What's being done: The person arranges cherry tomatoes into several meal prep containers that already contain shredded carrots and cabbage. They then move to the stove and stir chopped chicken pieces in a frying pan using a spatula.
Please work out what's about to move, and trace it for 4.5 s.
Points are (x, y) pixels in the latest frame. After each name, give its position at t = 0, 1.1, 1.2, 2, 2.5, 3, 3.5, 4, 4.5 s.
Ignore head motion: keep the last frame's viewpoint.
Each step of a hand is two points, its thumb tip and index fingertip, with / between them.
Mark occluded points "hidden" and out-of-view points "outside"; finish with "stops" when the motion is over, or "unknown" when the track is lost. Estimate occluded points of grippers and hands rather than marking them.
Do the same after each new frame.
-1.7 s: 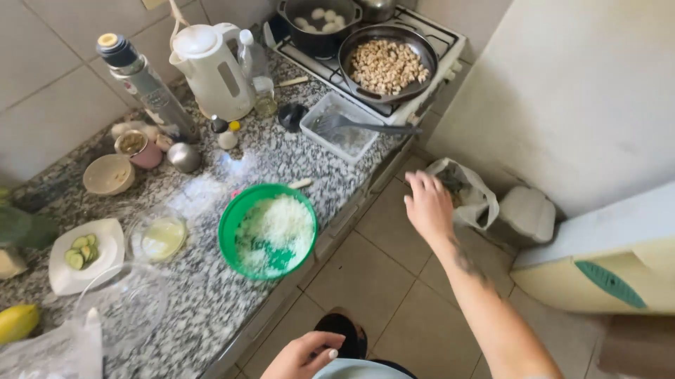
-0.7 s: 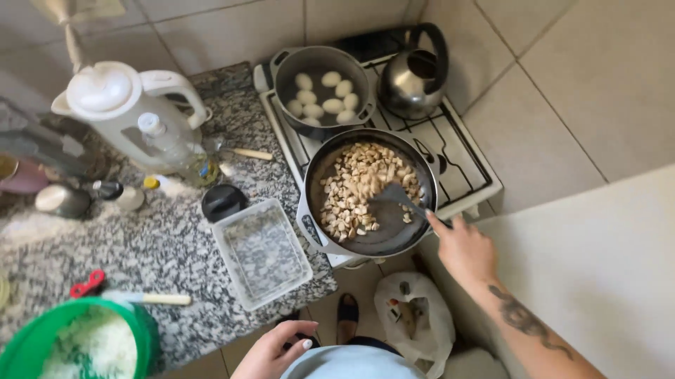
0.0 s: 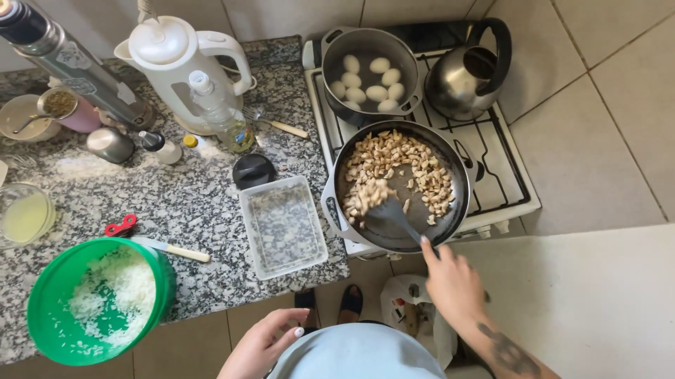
dark gray slotted spatula: (411, 231) (477, 257) (486, 236) (453, 161) (410, 185) (398, 205) (412, 174) (406, 164) (438, 178)
left hand: (300, 328)/(309, 315) (290, 331)/(300, 318) (291, 332)/(301, 319) (281, 343)/(289, 327) (279, 350)/(288, 335) (276, 353)/(286, 338) (279, 353)/(289, 338) stops
right hand: (444, 270)/(428, 238) (502, 272)/(487, 255) (518, 266)/(498, 241) (477, 169)/(454, 161) (436, 188)/(428, 193) (431, 215)/(414, 209) (433, 182)/(437, 195) (419, 177)/(420, 170) (452, 194)/(453, 193)

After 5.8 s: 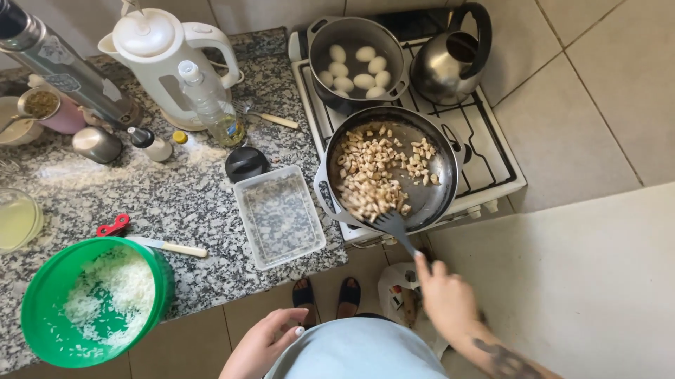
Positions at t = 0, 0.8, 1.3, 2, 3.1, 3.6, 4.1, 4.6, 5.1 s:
dark gray slotted spatula: (411, 249) (409, 190) (374, 134) (401, 163) (401, 183) (488, 215) (434, 235) (504, 190) (428, 152)
left hand: (301, 327)/(308, 315) (290, 331)/(297, 318) (282, 342)/(290, 327) (292, 335)/(300, 321) (288, 337)/(296, 323) (299, 329)/(307, 315) (302, 328)/(309, 314) (292, 335)/(299, 320) (287, 344)/(294, 329)
right hand: (440, 281)/(422, 251) (426, 217)/(417, 196) (398, 140)/(381, 137) (428, 173)/(420, 177) (440, 184)/(410, 186) (510, 228)/(489, 215) (466, 252)/(443, 233) (532, 196)/(503, 186) (448, 158)/(427, 150)

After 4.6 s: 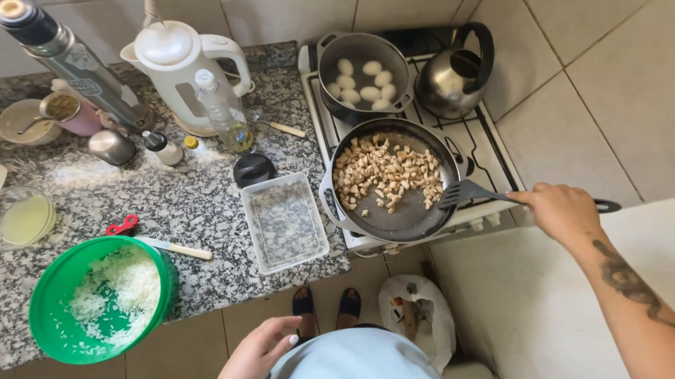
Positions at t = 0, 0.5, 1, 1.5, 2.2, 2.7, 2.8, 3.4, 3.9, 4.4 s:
dark gray slotted spatula: (506, 197) (432, 157) (406, 155) (430, 157) (497, 191) (485, 236) (450, 222) (445, 185) (472, 185) (445, 192)
left hand: (294, 333)/(301, 319) (289, 341)/(295, 327) (290, 335)/(297, 321) (288, 331)/(296, 318) (289, 331)/(296, 319) (288, 323)/(295, 311) (289, 327)/(297, 313) (308, 328)/(314, 313) (342, 350)/(341, 334) outside
right hand: (534, 203)/(505, 193) (451, 164)/(431, 156) (429, 159)/(409, 159) (450, 168)/(427, 155) (527, 206)/(494, 190) (510, 254)/(484, 231) (477, 244)/(454, 221) (469, 200)/(448, 182) (495, 204)/(475, 186) (465, 217)/(449, 194)

